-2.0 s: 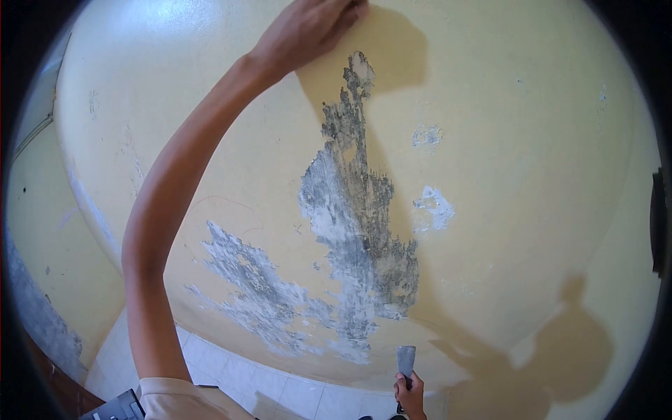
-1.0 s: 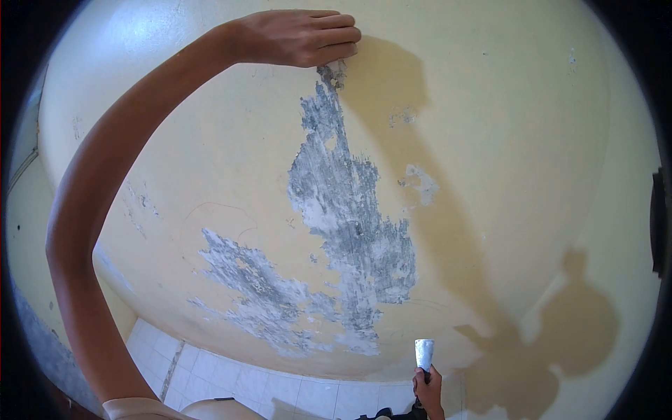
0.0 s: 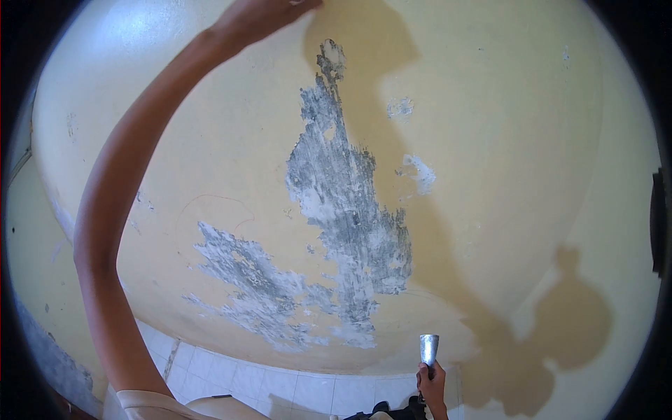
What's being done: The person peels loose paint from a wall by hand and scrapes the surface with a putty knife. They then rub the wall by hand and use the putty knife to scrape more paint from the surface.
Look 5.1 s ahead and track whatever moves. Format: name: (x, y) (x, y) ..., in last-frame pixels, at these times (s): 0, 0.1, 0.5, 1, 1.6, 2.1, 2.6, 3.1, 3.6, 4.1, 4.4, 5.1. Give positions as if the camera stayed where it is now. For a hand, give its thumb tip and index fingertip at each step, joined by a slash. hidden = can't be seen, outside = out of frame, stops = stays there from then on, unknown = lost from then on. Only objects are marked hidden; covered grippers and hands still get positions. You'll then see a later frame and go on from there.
metal putty knife with black handle: (428, 360) (430, 361) (417, 362) (416, 360) (414, 357) (416, 357) (415, 361) (380, 357) (333, 343) (317, 336) (336, 343) (320, 347)
left hand: outside (317, 1)/outside (329, 40)/(331, 28) (336, 45)/(337, 27) (320, 42)/(328, 31) (329, 37)/(333, 29) (333, 15)/(332, 3) (379, 366)/(387, 359) (325, 350)/(337, 355) (309, 339)/(319, 346) (327, 346)/(325, 353) (311, 351)/(312, 355)
right hand: (421, 364)/(419, 369) (422, 365)/(420, 371) (409, 367)/(409, 372) (408, 364)/(407, 368) (407, 362)/(406, 365) (408, 362)/(407, 365) (409, 365)/(406, 369) (382, 366)/(383, 363) (347, 61)/(343, 51) (335, 42)/(326, 34) (329, 39)/(318, 34) (338, 62)/(341, 53)

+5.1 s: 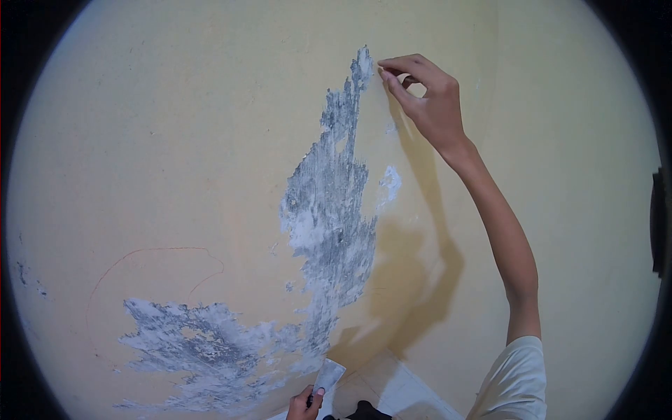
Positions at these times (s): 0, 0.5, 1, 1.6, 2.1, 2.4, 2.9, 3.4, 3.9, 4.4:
metal putty knife with black handle: (323, 383) (340, 386) (339, 385) (338, 388) (338, 391) (334, 388) (333, 392) (347, 315) (380, 243) (377, 247)
left hand: (321, 392)/(319, 396) (336, 394)/(335, 399) (336, 392)/(332, 400) (337, 396)/(330, 403) (337, 397)/(331, 404) (335, 395)/(329, 402) (333, 400)/(329, 404) (340, 303)/(340, 294) (371, 196)/(374, 206) (368, 204)/(366, 209)
right hand: (383, 76)/(383, 68) (387, 81)/(382, 75) (387, 95)/(389, 92) (379, 63)/(383, 63) (375, 70)/(378, 64) (371, 61)/(379, 66) (401, 82)/(407, 98) (357, 345)/(350, 345) (398, 253)/(377, 269) (396, 255)/(375, 276)

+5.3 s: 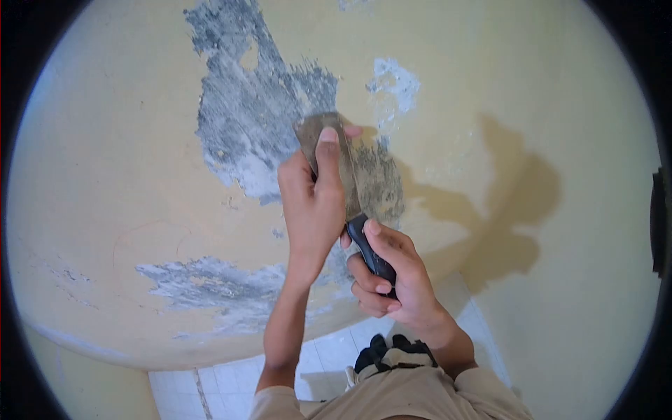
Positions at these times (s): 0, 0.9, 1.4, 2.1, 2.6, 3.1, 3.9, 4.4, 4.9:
metal putty knife with black handle: (350, 199) (360, 193) (363, 176) (376, 150) (370, 146) (382, 175) (375, 184) (366, 196) (364, 192)
left hand: (329, 111)/(352, 121) (330, 131)/(355, 129) (333, 100)/(360, 103) (329, 90)/(370, 97) (322, 83)/(368, 92) (340, 96)/(375, 120) (333, 98)/(363, 125) (338, 118)/(365, 145) (335, 129)/(363, 156)
right hand: (378, 207)/(345, 238) (388, 209)/(368, 242) (392, 185)/(371, 226) (409, 169)/(394, 215) (407, 159)/(391, 206) (414, 176)/(399, 220) (399, 182)/(386, 228) (392, 206)/(374, 246) (389, 208)/(370, 246)

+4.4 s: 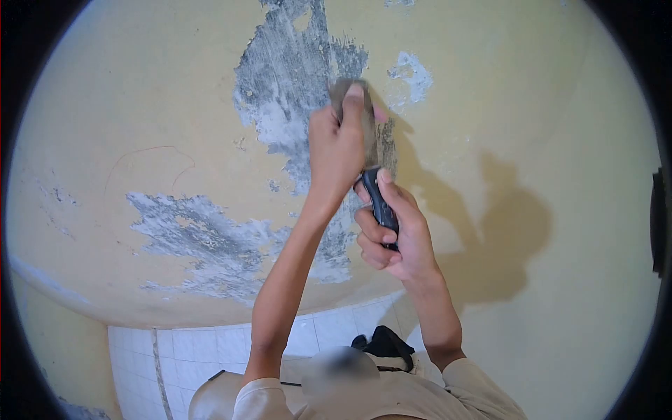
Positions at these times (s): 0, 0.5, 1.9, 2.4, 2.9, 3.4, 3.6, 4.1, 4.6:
metal putty knife with black handle: (370, 157) (367, 156) (372, 178) (371, 147) (368, 175) (370, 148) (369, 146) (368, 152) (373, 153)
left hand: (360, 88)/(376, 119) (355, 98)/(371, 128) (358, 114)/(377, 145) (355, 88)/(374, 118) (354, 107)/(371, 138) (361, 87)/(372, 122) (365, 78)/(374, 112) (361, 71)/(373, 107) (366, 80)/(376, 111)
right hand: (391, 169)/(368, 201) (386, 173)/(363, 205) (385, 199)/(376, 229) (384, 172)/(376, 211) (379, 182)/(371, 227) (388, 163)/(373, 214) (388, 156)/(372, 208) (391, 150)/(375, 201) (393, 157)/(379, 206)

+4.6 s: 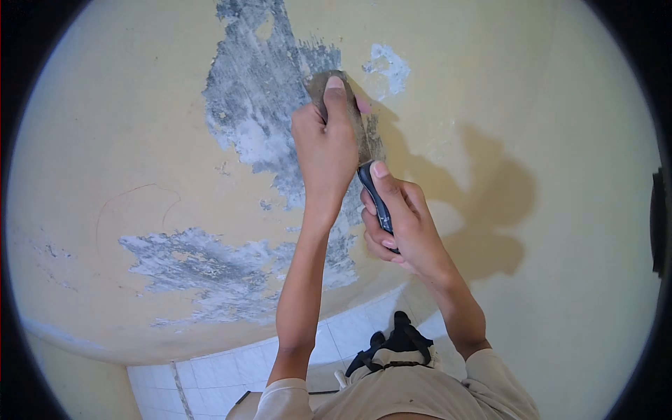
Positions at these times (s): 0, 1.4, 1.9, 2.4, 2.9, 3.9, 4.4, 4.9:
metal putty knife with black handle: (362, 155) (332, 130) (317, 97) (304, 47) (304, 14) outside (410, 217) (401, 270)
left hand: (341, 80)/(357, 110) (286, 50)/(327, 82) (280, 25)/(316, 55) outside/(302, 13) outside outside unknown
right hand: (384, 157)/(377, 211) (353, 126)/(358, 190) (350, 106)/(351, 175) (338, 58)/(339, 131) (330, 2)/(331, 71) outside/(352, 16) (425, 237)/(409, 263) (411, 280)/(411, 301)

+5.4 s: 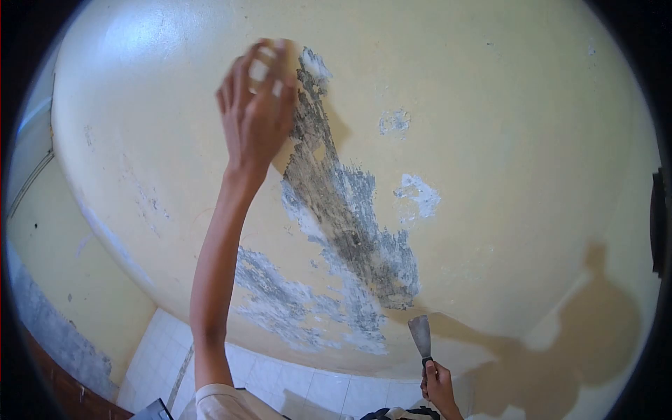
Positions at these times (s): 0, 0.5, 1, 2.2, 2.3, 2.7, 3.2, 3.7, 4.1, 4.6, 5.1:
metal putty knife with black handle: (424, 349) (437, 343) (431, 343) (441, 353) (442, 353) (441, 348) (440, 351) (435, 360) (413, 335) (361, 275) (366, 257)
left hand: (296, 80)/(299, 51) (301, 52)/(295, 52) (303, 45)/(292, 45) (317, 66)/(319, 49) (326, 73)/(326, 56) (319, 61)/(314, 55) (333, 68)/(324, 53) (360, 113)/(340, 85) (388, 307)/(394, 310) (356, 223)/(382, 239) (352, 205)/(379, 217)
right hand: (429, 362)/(424, 377) (442, 356)/(439, 372) (437, 354)/(434, 369) (446, 365)/(443, 379) (445, 364)/(443, 378) (446, 360)/(442, 375) (444, 364)/(441, 377) (439, 372)/(436, 385) (414, 352)/(409, 357) (365, 295)/(355, 308) (368, 282)/(357, 300)

